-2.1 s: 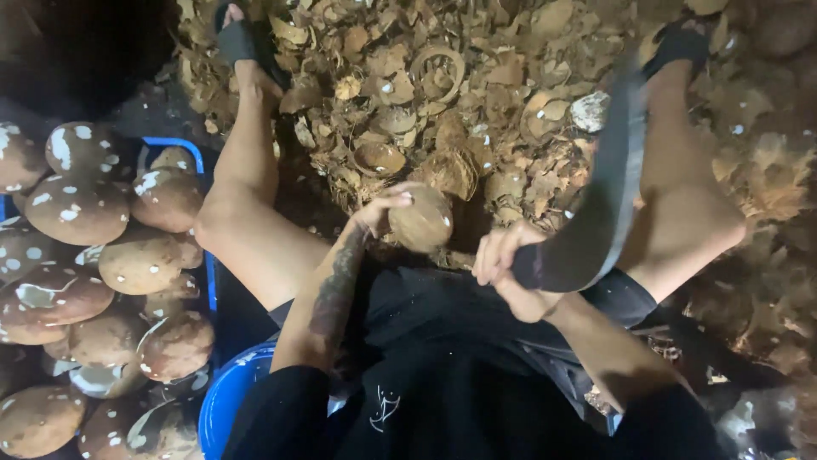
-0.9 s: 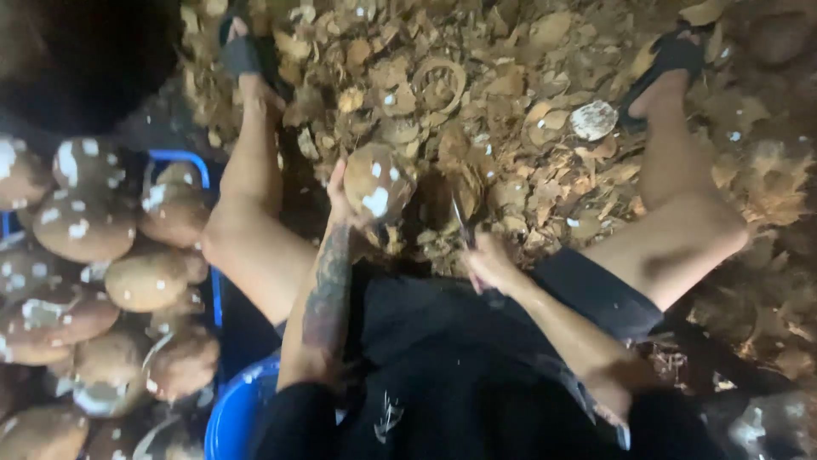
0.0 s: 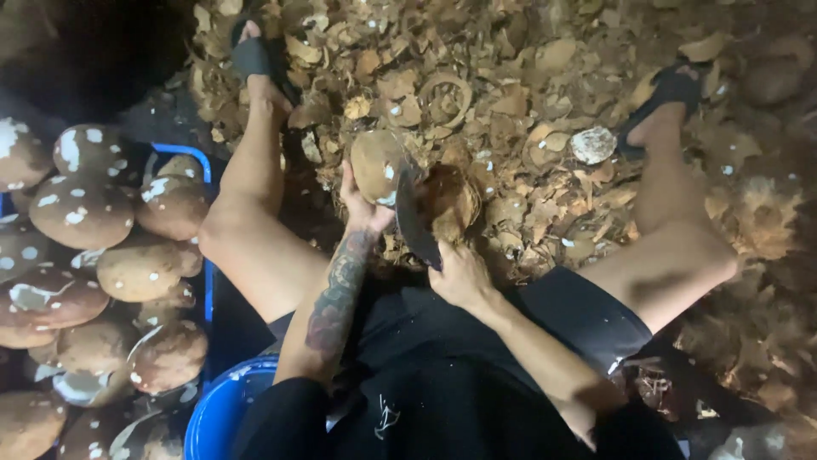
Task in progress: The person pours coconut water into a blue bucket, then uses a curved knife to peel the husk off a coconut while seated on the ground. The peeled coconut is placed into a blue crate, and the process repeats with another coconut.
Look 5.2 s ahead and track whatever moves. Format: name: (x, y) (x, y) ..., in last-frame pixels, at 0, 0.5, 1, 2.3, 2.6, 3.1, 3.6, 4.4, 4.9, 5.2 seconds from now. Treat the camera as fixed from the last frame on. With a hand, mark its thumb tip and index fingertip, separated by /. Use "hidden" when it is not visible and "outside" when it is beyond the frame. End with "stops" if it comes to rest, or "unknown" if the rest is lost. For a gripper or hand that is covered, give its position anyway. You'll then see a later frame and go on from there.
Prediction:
curved knife: (412, 220) (438, 207) (479, 212) (446, 219) (440, 223) (438, 223) (454, 201) (465, 234) (493, 198) (482, 212)
smooth shelled coconut with white spots: (379, 166) (384, 172) (390, 171) (397, 194) (404, 183) (396, 172) (383, 155) (395, 184) (371, 187) (371, 191)
left hand: (352, 155)/(391, 145) (385, 182)/(384, 137) (352, 148)/(384, 143) (364, 167)/(402, 150) (372, 166)/(403, 143) (355, 148)/(396, 137) (337, 128)/(374, 122) (365, 164)/(388, 151) (348, 156)/(377, 157) (344, 158)/(375, 158)
right hand: (430, 269)/(434, 253) (459, 272)/(460, 274) (459, 286)/(472, 294) (452, 275)/(463, 294) (445, 283)/(453, 297) (444, 275)/(448, 284) (463, 265)/(470, 270) (464, 267)/(470, 296) (475, 251)/(478, 252) (465, 266)/(469, 270)

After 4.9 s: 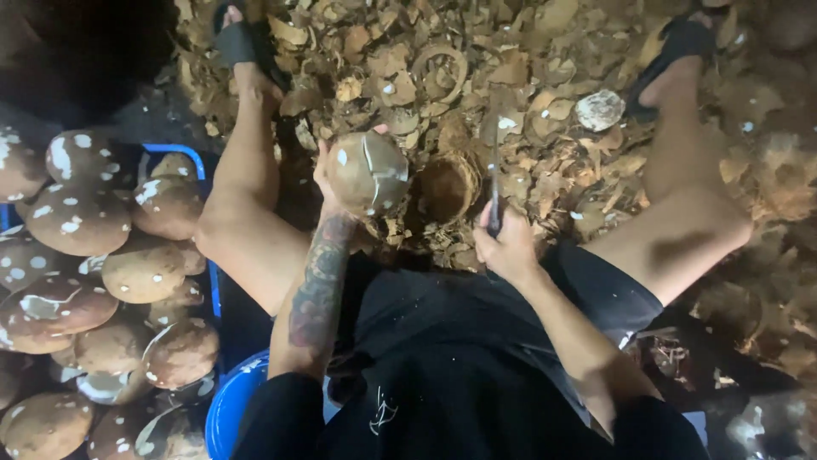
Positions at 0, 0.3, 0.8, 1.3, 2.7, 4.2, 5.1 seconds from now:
curved knife: (494, 179) (481, 194) (421, 221) (414, 201) (408, 208) (517, 155) (517, 155)
smooth shelled coconut with white spots: (368, 174) (368, 178) (373, 170) (382, 159) (398, 166) (8, 226) hidden
left hand: (342, 143)/(372, 142) (339, 145)/(371, 143) (343, 144)/(370, 138) (345, 142)/(378, 136) (373, 140)/(393, 141) (51, 289)/(18, 241) outside/(8, 136)
right hand: (476, 236)/(479, 237) (466, 252)/(470, 255) (430, 271)/(442, 255) (438, 248)/(443, 243) (454, 251)/(451, 224) (14, 234)/outside (377, 130)/(375, 122)

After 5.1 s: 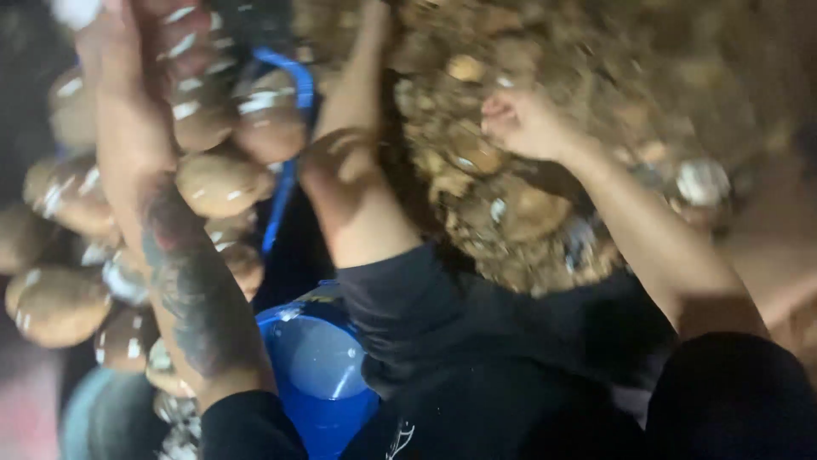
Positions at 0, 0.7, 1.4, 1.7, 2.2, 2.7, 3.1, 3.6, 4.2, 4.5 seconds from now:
curved knife: (578, 236) (578, 236) (578, 236) (578, 236) (578, 236) (588, 190) (587, 190) (702, 347) (530, 216) (573, 203)
hairy brown coconut: (529, 208) (503, 188) (525, 181) (520, 177) (542, 196) (479, 133) (477, 139) (475, 144) (472, 151) (477, 159)
left hand: (110, 2)/outside (478, 179)/(488, 145) (527, 222)/(536, 158) (529, 187)/(512, 143) (529, 208)/(541, 155) (440, 96)/(468, 99) (450, 103)/(463, 105) (452, 109)/(459, 101) (453, 116)/(468, 101) (450, 106)/(475, 113)
right hand: (484, 128)/(483, 119) (545, 187)/(551, 180) (569, 178)/(510, 184) (566, 179)/(602, 152) (575, 182)/(587, 178) (537, 227)/(584, 213) (567, 207)/(552, 216) (573, 259)/(563, 254) (534, 273)/(531, 272) (546, 253)/(555, 246)

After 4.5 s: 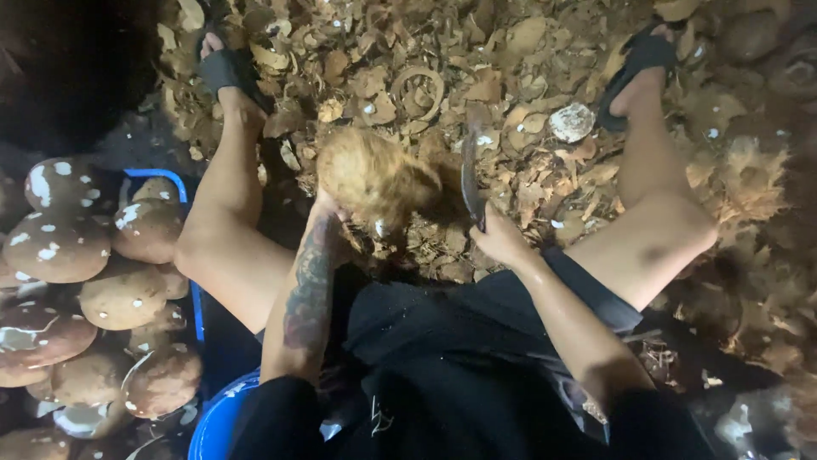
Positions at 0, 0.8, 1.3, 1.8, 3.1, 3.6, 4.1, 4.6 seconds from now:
curved knife: (470, 176) (480, 205) stops
hairy brown coconut: (368, 175) (400, 222) (417, 219) (429, 200) (449, 210) (424, 176) (392, 166) (356, 191)
left hand: (320, 142)/(352, 138) (403, 170)/(412, 172) (424, 185)/(442, 159) (449, 181)/(450, 173) (405, 198)/(451, 176) (418, 142)/(421, 152) (360, 124)/(426, 126) (334, 160)/(359, 170)
right hand: (466, 229)/(476, 220) (408, 170)/(400, 208) (490, 62)/(466, 141) unknown

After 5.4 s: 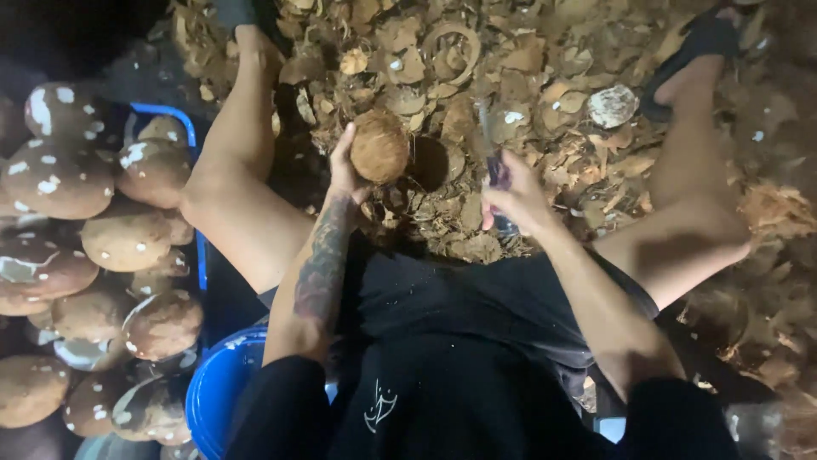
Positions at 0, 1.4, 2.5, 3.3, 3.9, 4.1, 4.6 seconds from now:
curved knife: (490, 153) (412, 191) (426, 206) (518, 185) (496, 153) (503, 184) (200, 405)
hairy brown coconut: (378, 147) (387, 146) (388, 148) (389, 157) (383, 152) (360, 136) (92, 381)
left hand: (348, 119)/(378, 118) (365, 119)/(390, 119) (368, 123)/(391, 123) (367, 123)/(395, 127) (355, 121)/(382, 120) (320, 104)/(353, 100) (75, 414)/(25, 362)
right hand: (488, 200)/(483, 174) (436, 242)/(438, 243) (436, 258)/(448, 268) (457, 250)/(464, 266) (475, 239)/(474, 247) (462, 278)/(468, 280) (321, 408)/(330, 396)

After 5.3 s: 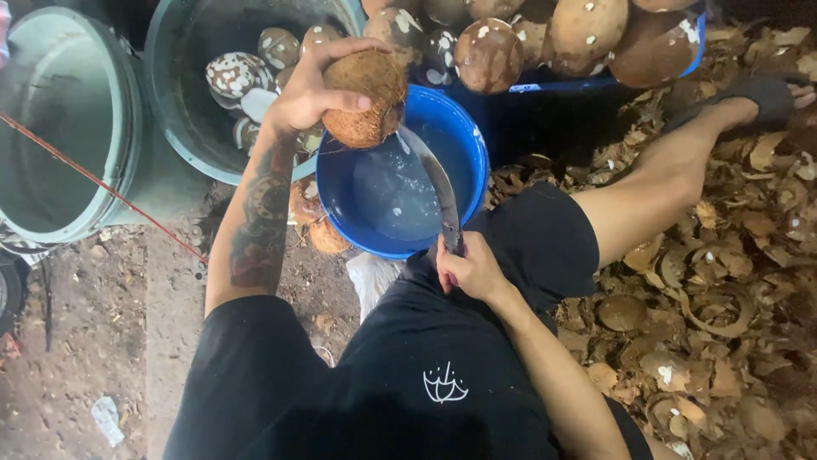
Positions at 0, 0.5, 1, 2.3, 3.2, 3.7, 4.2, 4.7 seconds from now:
curved knife: (438, 185) (436, 190) (427, 199) (428, 198) (631, 200) (756, 455) (604, 340) (611, 341)
hairy brown coconut: (364, 97) (370, 111) (358, 107) (356, 102) (483, 30) (723, 239) (637, 250) (641, 255)
left hand: (370, 102)/(387, 51) (394, 124)/(402, 69) (378, 122)/(392, 72) (386, 120)/(402, 63) outside (758, 193)/(762, 238) (684, 222)/(670, 248) (678, 221)/(668, 245)
right hand: (440, 262)/(447, 281) (443, 267)/(448, 280) (445, 272)/(451, 280) (442, 275)/(447, 282) (541, 262)/(540, 281) (636, 392)/(647, 410) (562, 344)/(548, 351) (563, 344)/(555, 349)

